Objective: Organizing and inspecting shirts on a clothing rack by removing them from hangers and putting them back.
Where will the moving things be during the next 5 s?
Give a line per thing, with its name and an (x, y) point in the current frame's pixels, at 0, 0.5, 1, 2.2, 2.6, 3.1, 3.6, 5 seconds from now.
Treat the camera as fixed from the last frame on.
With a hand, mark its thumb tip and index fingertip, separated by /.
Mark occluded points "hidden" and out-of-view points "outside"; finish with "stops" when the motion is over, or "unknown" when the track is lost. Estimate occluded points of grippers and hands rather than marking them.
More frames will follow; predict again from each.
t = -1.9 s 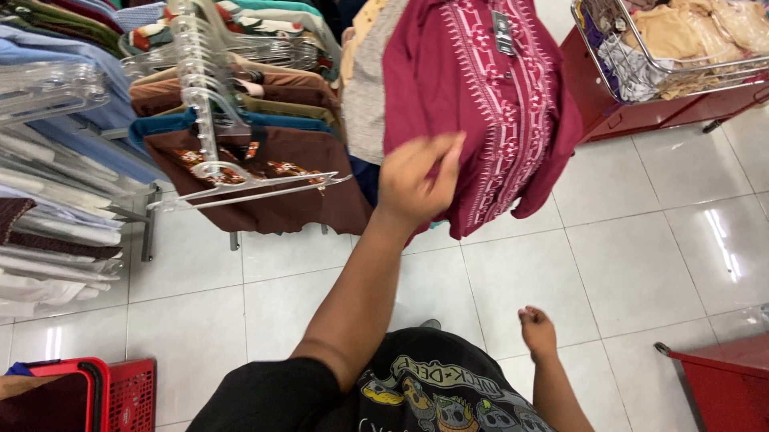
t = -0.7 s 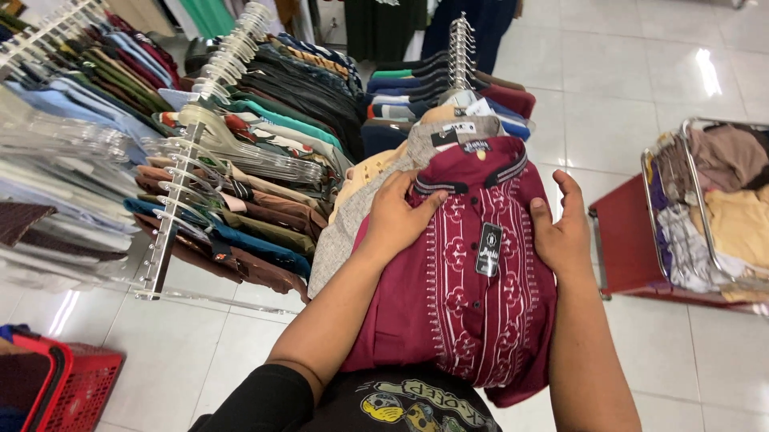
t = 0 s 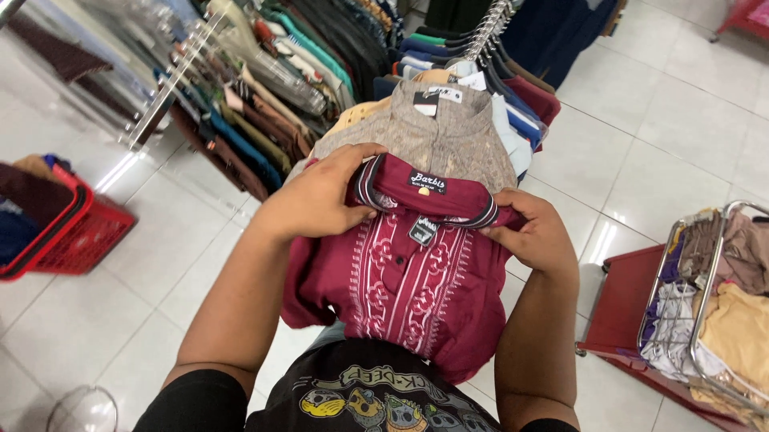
maroon patterned shirt: (402, 264) (388, 290) (240, 363) outside outside outside (42, 222) outside
clear plastic hanger: (178, 169) (178, 169) (178, 169) (178, 169) (178, 169) (175, 172) (174, 174) outside
left hand: (371, 215)/(387, 146) (311, 265)/(309, 252) (43, 392)/(44, 378) outside outside outside outside outside
right hand: (480, 234)/(483, 212) (459, 236)/(454, 235) (245, 330)/(244, 336) outside outside (183, 183)/(196, 167) (184, 182)/(191, 183) outside/(3, 147)

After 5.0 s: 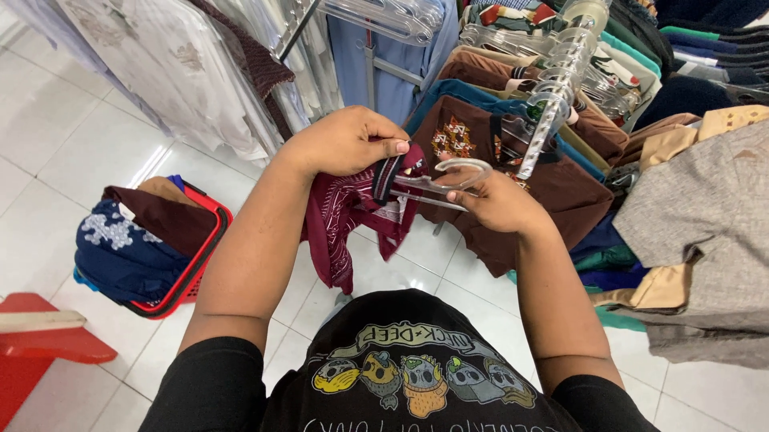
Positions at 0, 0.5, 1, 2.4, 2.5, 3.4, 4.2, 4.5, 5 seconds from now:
maroon patterned shirt: (358, 210) (311, 189) (326, 179) (454, 235) (454, 237) (356, 205) (235, 152) (246, 147) (285, 148)
clear plastic hanger: (442, 187) (412, 179) (424, 190) (488, 190) (486, 187) (354, 126) (247, 100) (251, 103) (292, 108)
left hand: (401, 147)/(410, 153) (320, 124)/(328, 126) (310, 119)/(292, 134) (467, 190)/(432, 179) (462, 188)/(427, 179) (324, 139)/(295, 150) (174, 93)/(156, 95) (180, 96)/(165, 94) (224, 89)/(214, 88)
right hand: (447, 194)/(436, 184) (409, 181)/(407, 170) (421, 193)/(417, 184) (544, 229)/(542, 204) (543, 223)/(548, 223) (413, 182)/(418, 173) (368, 114)/(372, 101) (372, 124)/(373, 120) (428, 127)/(424, 124)

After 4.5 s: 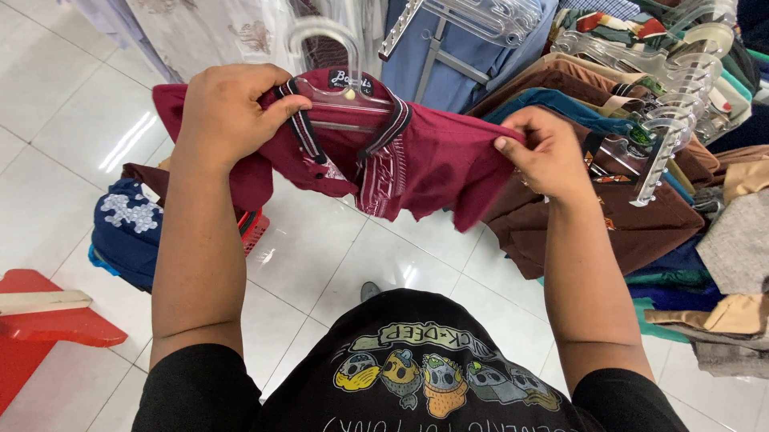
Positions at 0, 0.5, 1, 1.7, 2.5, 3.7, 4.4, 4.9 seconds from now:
maroon patterned shirt: (367, 156) (406, 159) (469, 184) (619, 284) (691, 340) (617, 286) (564, 222) (560, 220)
clear plastic hanger: (344, 98) (392, 105) (484, 136) (613, 232) (711, 273) (630, 243) (586, 210) (576, 206)
left hand: (310, 97)/(288, 93) (359, 93)/(340, 89) (456, 128)/(436, 110) (596, 232)/(579, 209) (702, 273)/(691, 244) (619, 244)/(596, 237) (539, 186)/(533, 174) (475, 173)/(475, 164)
right hand: (498, 140)/(503, 136) (557, 147)/(554, 144) (583, 202)/(609, 172) (736, 291)/outside outside (667, 265)/(663, 255) (610, 237)/(631, 218) (661, 243)/(683, 227)

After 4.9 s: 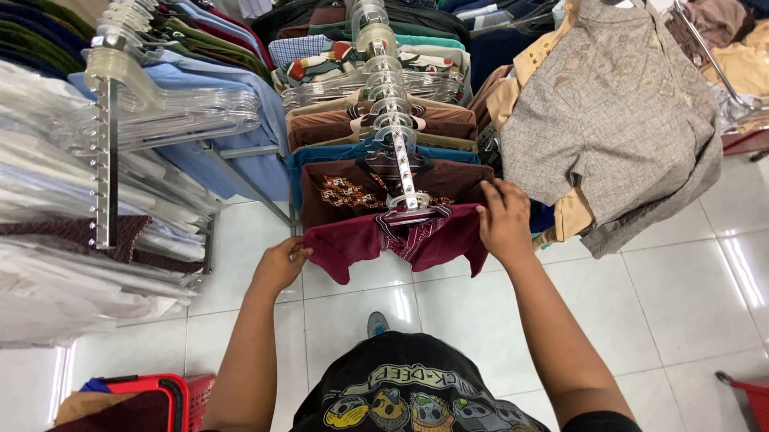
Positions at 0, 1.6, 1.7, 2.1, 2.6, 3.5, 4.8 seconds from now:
maroon patterned shirt: (399, 240) (390, 235) (390, 236) (400, 304) (422, 356) (450, 358) (393, 380)
right hand: (481, 205)/(485, 183) (416, 288)/(421, 287) (413, 299)/(422, 295) (419, 371)/(414, 375) (473, 407)/(465, 424) (499, 360)/(496, 348) (431, 403)/(443, 398)

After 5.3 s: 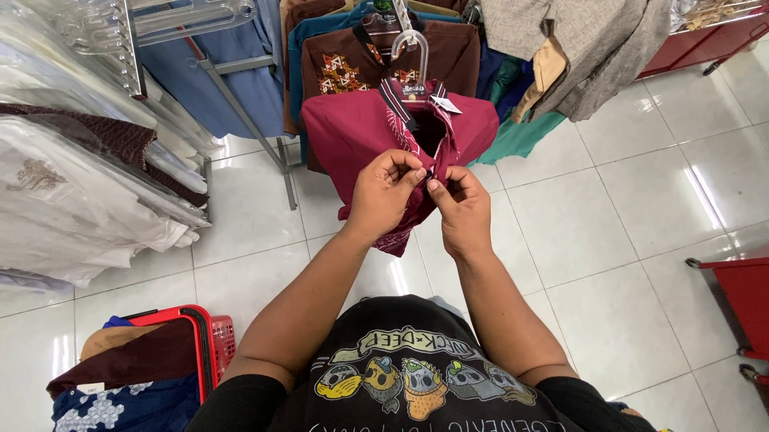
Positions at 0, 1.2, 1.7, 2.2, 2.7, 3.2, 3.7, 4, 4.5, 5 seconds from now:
maroon patterned shirt: (396, 146) (431, 126) (462, 121) (454, 130) (443, 129) (419, 132) (394, 143) (390, 139) (398, 138) (429, 133)
left hand: (423, 168)/(421, 159) (463, 137)/(461, 123) (495, 128)/(490, 117) (479, 133)/(447, 121) (455, 145)/(430, 102) (432, 136)/(433, 124) (429, 156)/(428, 152) (411, 146)/(415, 145) (431, 158)/(433, 143) (466, 133)/(462, 110)
right hand: (427, 180)/(435, 174) (474, 144)/(481, 141) (509, 125)/(508, 109) (490, 129)/(495, 110) (482, 143)/(480, 117) (461, 126)/(471, 121) (447, 149)/(452, 138) (429, 152)/(427, 147) (437, 156)/(440, 154) (484, 137)/(483, 133)

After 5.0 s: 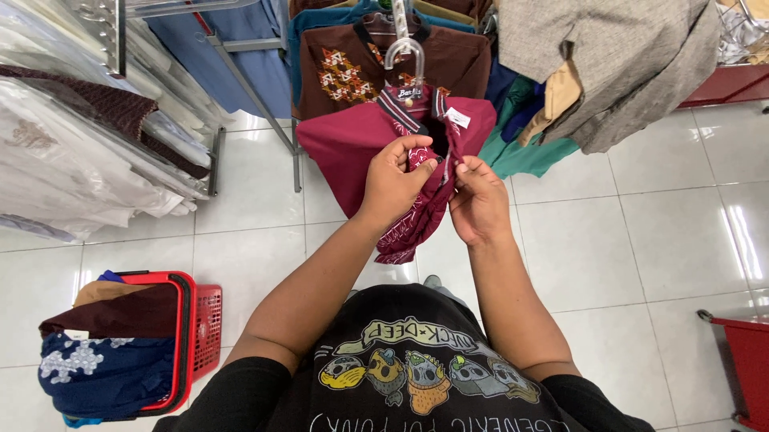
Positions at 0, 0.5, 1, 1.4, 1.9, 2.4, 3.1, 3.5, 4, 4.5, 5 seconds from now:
maroon patterned shirt: (399, 156) (451, 143) (459, 141) (449, 144) (429, 145) (384, 154) (358, 167) (370, 160) (420, 168) (452, 153) (462, 150)
left hand: (436, 163)/(434, 138) (495, 149)/(494, 133) (504, 138)/(506, 128) (505, 129)/(502, 116) (472, 133)/(467, 118) (420, 175)/(414, 162) (375, 165)/(365, 141) (391, 168)/(387, 148) (452, 152)/(454, 135) (482, 116)/(484, 114) (489, 109)/(493, 106)
right hand: (460, 168)/(460, 164) (502, 149)/(506, 146) (511, 144)/(513, 138) (498, 142)/(514, 140) (479, 140)/(491, 126) (425, 154)/(435, 136) (401, 168)/(403, 157) (412, 160)/(419, 153) (461, 145)/(467, 139) (503, 119)/(523, 96) (496, 117)/(531, 93)

